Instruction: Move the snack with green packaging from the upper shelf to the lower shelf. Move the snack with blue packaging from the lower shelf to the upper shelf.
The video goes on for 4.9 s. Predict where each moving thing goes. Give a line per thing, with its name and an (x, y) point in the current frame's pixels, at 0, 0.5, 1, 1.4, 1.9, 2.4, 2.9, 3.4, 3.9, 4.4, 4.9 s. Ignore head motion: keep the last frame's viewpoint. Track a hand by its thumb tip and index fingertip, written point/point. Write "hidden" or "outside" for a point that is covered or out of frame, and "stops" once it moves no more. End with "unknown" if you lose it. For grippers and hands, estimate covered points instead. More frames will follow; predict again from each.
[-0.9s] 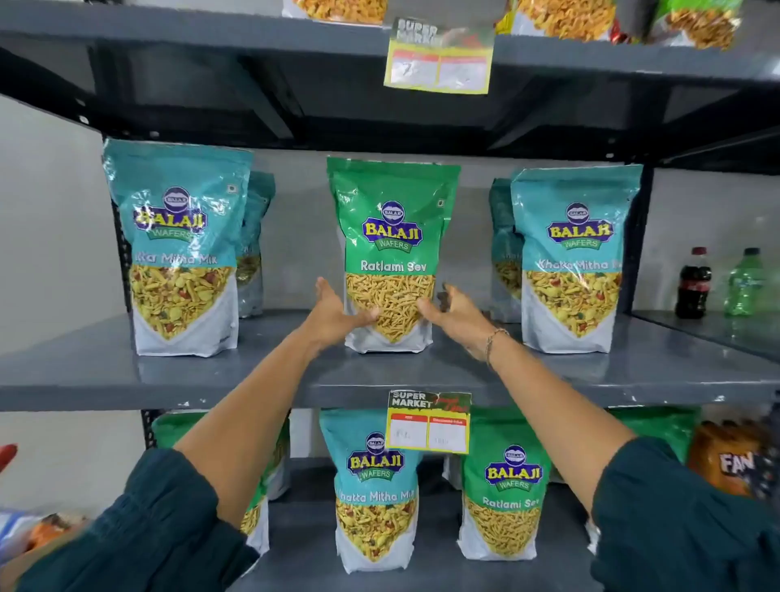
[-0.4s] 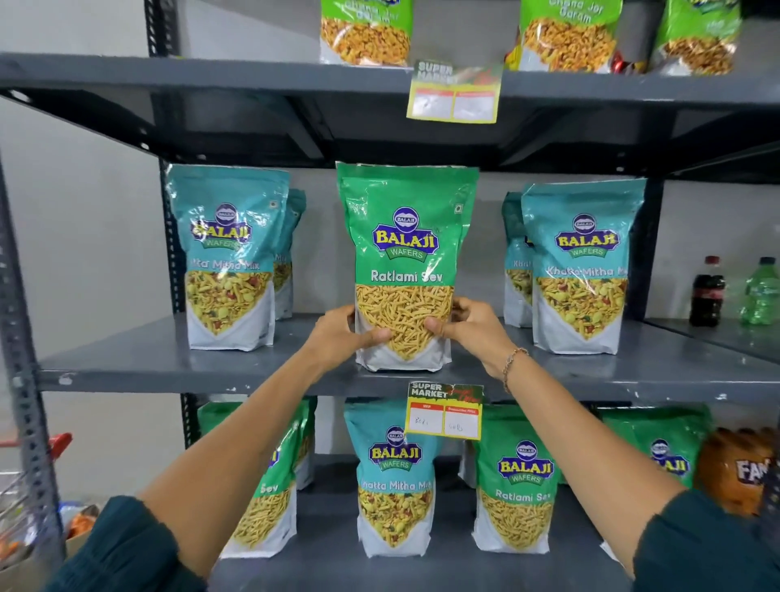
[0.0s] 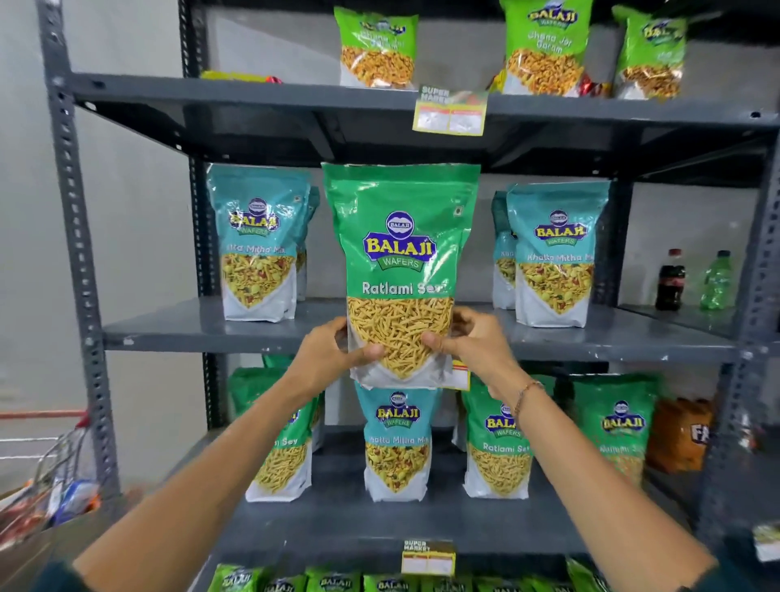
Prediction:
green Balaji Ratlami Sev pouch: (400, 273) (387, 414) (343, 456) (327, 447) stops
blue Balaji Khatta Mitha pouch: (397, 442) (397, 442) (397, 442) (397, 442) (397, 442) (398, 423) (422, 436) (464, 468) (453, 389) (432, 245) (424, 242)
left hand: (388, 351)/(375, 333) (377, 497)/(349, 451) (334, 522)/(311, 479) (325, 506)/(298, 472) (356, 509)/(353, 520) (388, 477)/(366, 464) (402, 490)/(395, 461) (435, 537)/(422, 505) (414, 469)/(402, 436) (403, 316)/(393, 307) (400, 297)/(389, 283)
right hand: (418, 338)/(429, 317) (403, 489)/(417, 449) (358, 516)/(371, 480) (343, 502)/(354, 473) (405, 488)/(408, 481) (407, 481)/(428, 461) (422, 495)/(443, 484) (468, 541)/(487, 529) (462, 471)/(479, 441) (449, 310)/(455, 298) (435, 295)/(440, 282)

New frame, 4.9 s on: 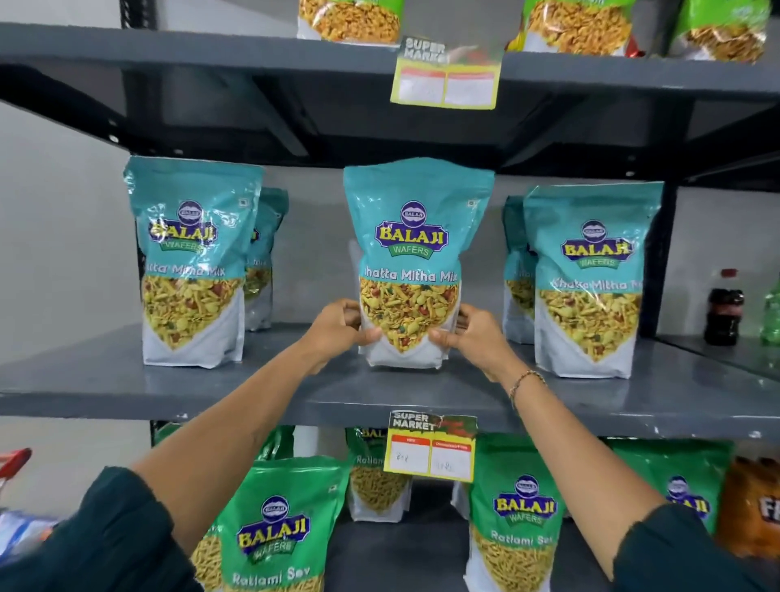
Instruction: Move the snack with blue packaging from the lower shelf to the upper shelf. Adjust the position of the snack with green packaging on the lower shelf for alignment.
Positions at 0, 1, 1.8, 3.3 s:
green Balaji Ratlami Sev pouch: (275, 543) (275, 543) (275, 543) (379, 497)
blue Balaji Khatta Mitha pouch: (412, 262) (401, 274) (389, 325) hidden
left hand: (380, 337)/(366, 315) (377, 344)/(361, 324) (249, 549)/(242, 566) (363, 585)/(344, 557)
right hand: (428, 335)/(435, 315) (419, 341)/(424, 324) (327, 581)/(326, 588) (397, 590)/(412, 556)

